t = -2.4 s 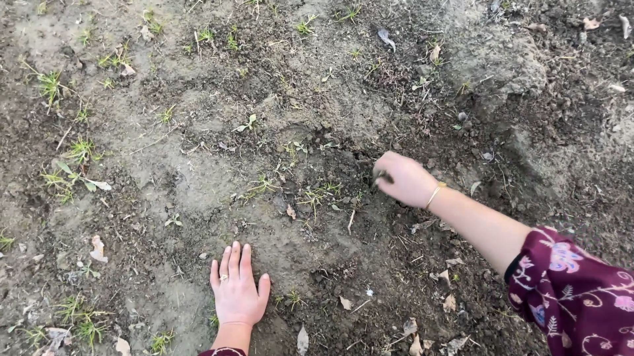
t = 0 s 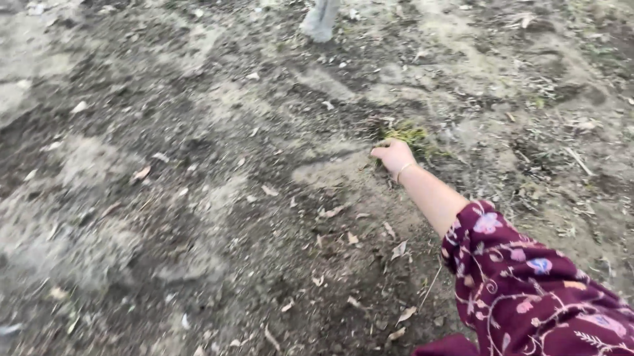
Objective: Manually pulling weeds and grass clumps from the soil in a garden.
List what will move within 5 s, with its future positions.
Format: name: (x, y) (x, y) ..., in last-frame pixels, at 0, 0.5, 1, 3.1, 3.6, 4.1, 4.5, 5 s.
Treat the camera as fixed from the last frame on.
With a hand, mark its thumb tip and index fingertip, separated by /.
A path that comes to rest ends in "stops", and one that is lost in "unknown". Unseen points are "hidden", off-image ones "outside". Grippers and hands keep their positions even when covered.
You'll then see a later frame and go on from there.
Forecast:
small weed clump with soil: (380, 151) (401, 137) (401, 137) hidden hidden hidden hidden hidden
right hand: (369, 157)/(373, 152) (409, 109)/(416, 105) (312, 171)/(312, 177) outside outside outside outside outside

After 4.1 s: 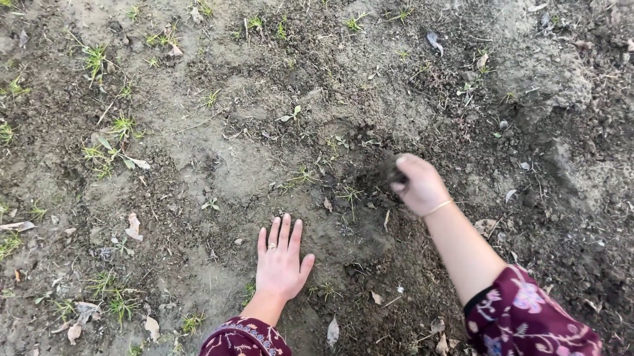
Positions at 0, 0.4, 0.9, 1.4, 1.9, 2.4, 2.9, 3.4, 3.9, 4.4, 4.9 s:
bunch of weeds with muddy roots: (393, 173) (389, 176) (384, 180) (426, 168) (421, 172) (402, 163) (380, 153) (445, 134) (468, 140) (371, 146) (362, 137)
right hand: (396, 161)/(390, 164) (416, 160)/(415, 177) (394, 173)/(392, 183) (420, 170)/(418, 174) (423, 163)/(422, 175) (344, 192)/(356, 197) (392, 154)/(391, 158) (446, 122)/(449, 125) (463, 132)/(463, 137) (365, 150)/(362, 153) (354, 135)/(353, 139)

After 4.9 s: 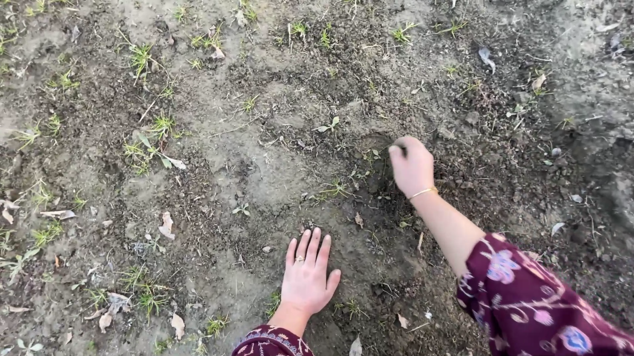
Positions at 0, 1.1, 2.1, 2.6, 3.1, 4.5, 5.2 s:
bunch of weeds with muddy roots: (401, 151) (390, 166) (323, 191) (435, 217) hidden hidden hidden
green grass clump with soil: (273, 301) (273, 301) (273, 301) (273, 301) (273, 301) (247, 304) (260, 295)
left hand: (340, 268)/(328, 234) (341, 268)/(330, 235) (342, 269)/(331, 236) (349, 286)/(337, 264) (363, 297)/(354, 295) (234, 296)/(241, 312) (290, 289)/(276, 293)
right hand: (392, 148)/(390, 152) (387, 150)/(383, 151) (330, 193)/(338, 198) (435, 210)/(435, 213) (445, 248)/(442, 246) (441, 264)/(441, 270) (438, 267)/(441, 274)

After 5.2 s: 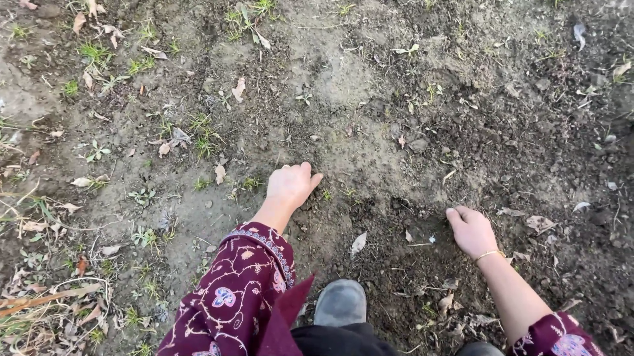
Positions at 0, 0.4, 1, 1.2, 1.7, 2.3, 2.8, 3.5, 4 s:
green grass clump with soil: (296, 163) (302, 162) (250, 188) (245, 204) (234, 189) (221, 169) (262, 189) (318, 215) (293, 178)
left hand: (318, 176)/(303, 178) (295, 153)/(297, 159) (248, 182)/(247, 189) (239, 197)/(233, 207) (251, 177)/(248, 185) (219, 160)/(223, 161) (326, 198)/(315, 201) (326, 201)/(317, 206) (301, 165)/(294, 172)

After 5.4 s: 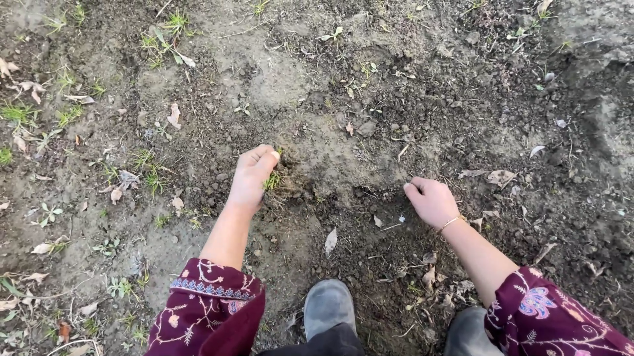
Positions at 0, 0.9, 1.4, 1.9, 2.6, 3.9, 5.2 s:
bunch of weeds with muddy roots: hidden (539, 76) outside outside outside hidden hidden
green grass clump with soil: (272, 176) (549, 40) outside outside outside hidden hidden
left hand: (278, 156)/(272, 171) (565, 41)/(537, 48) outside outside outside outside outside
right hand: (406, 189)/(407, 199) (565, 22)/(508, 44) outside outside outside outside outside

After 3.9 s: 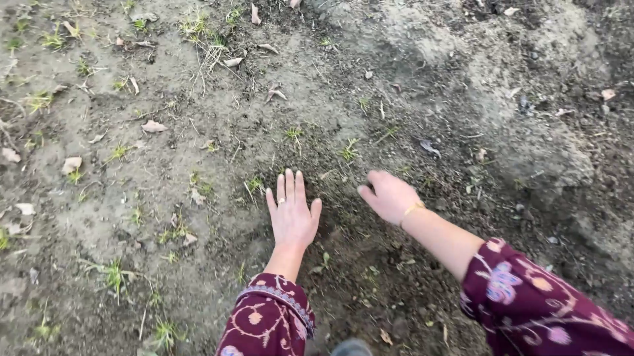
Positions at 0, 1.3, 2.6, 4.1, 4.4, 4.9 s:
small grass sprig: (348, 152) (382, 134) (318, 137) (333, 144) hidden hidden
left hand: (318, 203)/(300, 175) (319, 203)/(305, 176) (329, 223)/(312, 198) (329, 226)/(317, 208) stops
right hand: (361, 191)/(370, 191) (382, 139)/(392, 145) (315, 137)/(314, 147) (325, 147)/(337, 158) (294, 163)/(293, 150) (296, 139)/(296, 147)

